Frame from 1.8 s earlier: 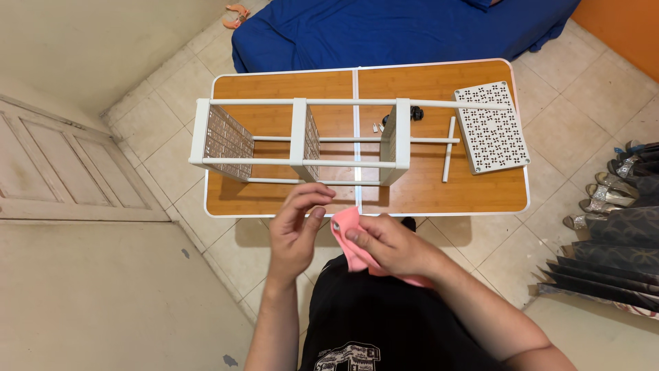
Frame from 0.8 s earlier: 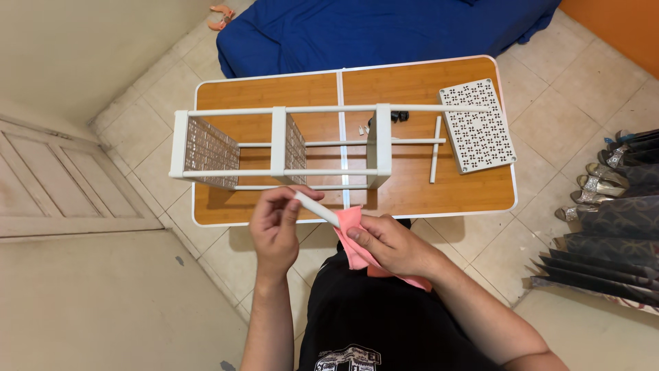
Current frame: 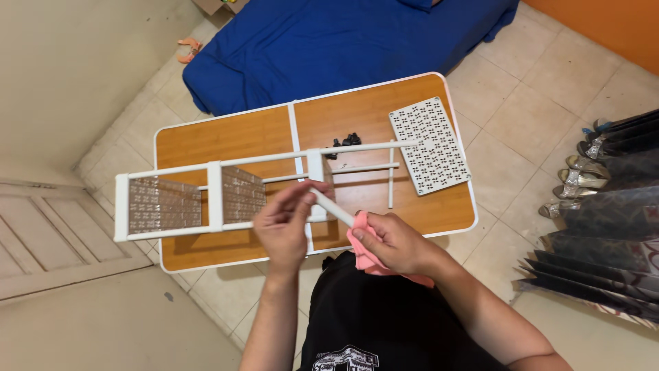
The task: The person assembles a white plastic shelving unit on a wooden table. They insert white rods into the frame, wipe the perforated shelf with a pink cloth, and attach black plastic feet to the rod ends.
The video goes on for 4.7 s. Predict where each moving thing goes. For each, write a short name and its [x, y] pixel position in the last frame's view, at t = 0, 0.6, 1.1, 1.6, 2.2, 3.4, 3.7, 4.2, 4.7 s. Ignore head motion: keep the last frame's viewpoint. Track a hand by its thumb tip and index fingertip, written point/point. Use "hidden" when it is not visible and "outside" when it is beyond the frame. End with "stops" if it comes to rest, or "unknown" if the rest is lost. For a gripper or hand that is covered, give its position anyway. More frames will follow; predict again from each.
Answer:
pink cloth: [367, 247] [412, 225] [430, 239] [419, 229] [413, 207] [366, 218] [373, 211] [359, 225] [351, 221]
white plastic rod: [345, 217] [370, 189] [389, 183] [409, 178] [404, 173] [394, 162] stops
left hand: [310, 195]/[309, 182] [321, 156]/[320, 148] [348, 155]/[345, 139] [329, 173]/[318, 146] [328, 171]/[319, 148] [349, 183]/[348, 170] [370, 231]/[359, 200] [350, 223]/[357, 219] [360, 226]/[351, 226]
right hand: [354, 232]/[356, 243] [409, 223]/[392, 202] [409, 217]/[410, 223] [411, 201]/[408, 203] [411, 202]/[423, 185] [381, 200]/[382, 199] [394, 206]/[395, 193] [379, 224]/[378, 216] [370, 233]/[365, 220]

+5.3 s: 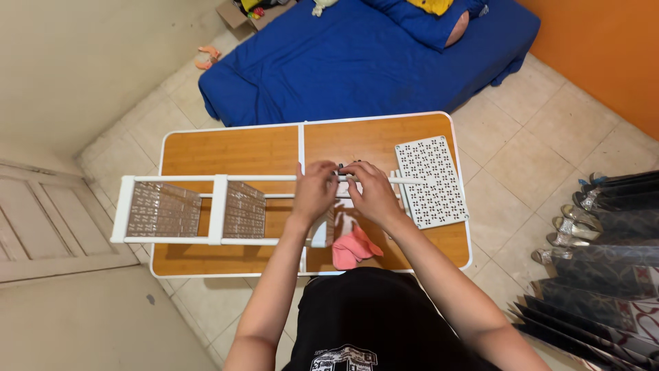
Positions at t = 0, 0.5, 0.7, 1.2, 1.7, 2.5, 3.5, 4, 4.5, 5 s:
left hand: [336, 178]/[337, 170] [339, 179]/[339, 175] [339, 179]/[340, 175] [340, 177]/[341, 172] [337, 176]/[339, 169] [340, 176]/[342, 170] [336, 174]/[342, 169] [341, 175]/[340, 170] [341, 170]/[336, 177] [350, 162]/[339, 180]
right hand: [351, 185]/[345, 173] [345, 182]/[349, 177] [345, 182]/[348, 177] [347, 179]/[350, 171] [347, 174]/[364, 175] [354, 162]/[364, 173] [354, 162]/[361, 172] [353, 159]/[362, 172] [356, 162]/[365, 175] [355, 165]/[362, 177]

